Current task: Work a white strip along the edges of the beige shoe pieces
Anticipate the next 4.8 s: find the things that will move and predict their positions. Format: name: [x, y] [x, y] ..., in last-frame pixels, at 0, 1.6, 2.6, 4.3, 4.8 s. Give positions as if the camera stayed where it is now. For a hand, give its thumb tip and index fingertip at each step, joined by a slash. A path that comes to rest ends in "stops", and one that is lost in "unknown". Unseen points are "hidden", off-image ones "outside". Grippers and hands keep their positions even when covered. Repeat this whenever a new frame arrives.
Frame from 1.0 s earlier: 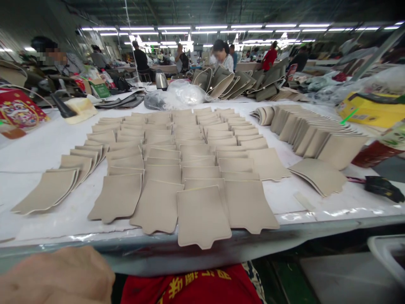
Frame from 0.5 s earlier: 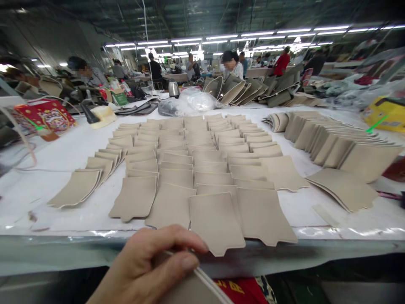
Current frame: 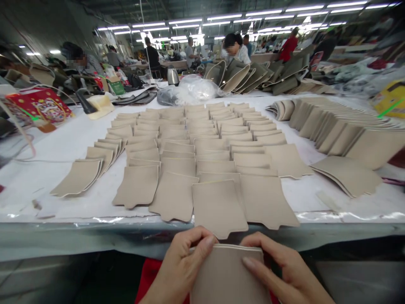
beige shoe piece: [228, 277] [215, 295] outside hidden outside
left hand: [218, 237]/[217, 256] [217, 254]/[218, 276] [219, 275]/[224, 290] unknown

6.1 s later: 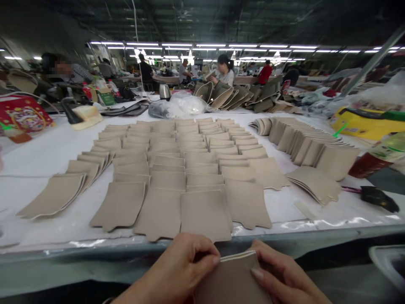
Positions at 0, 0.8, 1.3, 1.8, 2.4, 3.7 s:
beige shoe piece: [231, 282] outside outside outside outside outside
left hand: [214, 258]/[221, 269] [211, 273]/[215, 280] [212, 295]/outside [218, 281]/[213, 300] [199, 303]/outside outside
right hand: [249, 269]/[249, 281] [230, 274]/[224, 277] [227, 283]/[232, 299] outside [223, 292]/outside [250, 301]/[235, 273]

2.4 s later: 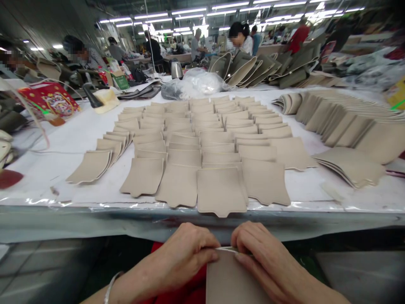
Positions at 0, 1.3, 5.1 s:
beige shoe piece: [229, 279] [250, 284] [388, 139]
beige shoe piece: [221, 190] [221, 190] [235, 247]
left hand: [217, 255]/[218, 269] [234, 259]/[241, 266] [218, 224]/[227, 224]
right hand: [239, 250]/[241, 264] [265, 260]/[251, 237] unknown

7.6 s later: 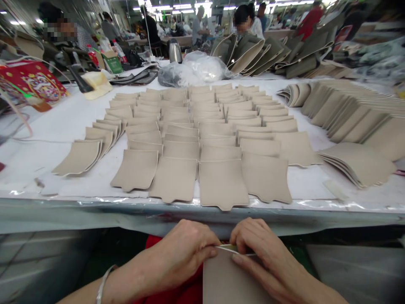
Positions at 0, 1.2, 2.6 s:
beige shoe piece: [228, 279] [242, 283] [259, 288]
left hand: [218, 249]/[221, 263] [231, 259]/[234, 272] [255, 264]/[241, 267]
right hand: [237, 250]/[244, 260] [259, 262]/[255, 243] [261, 256]/[259, 251]

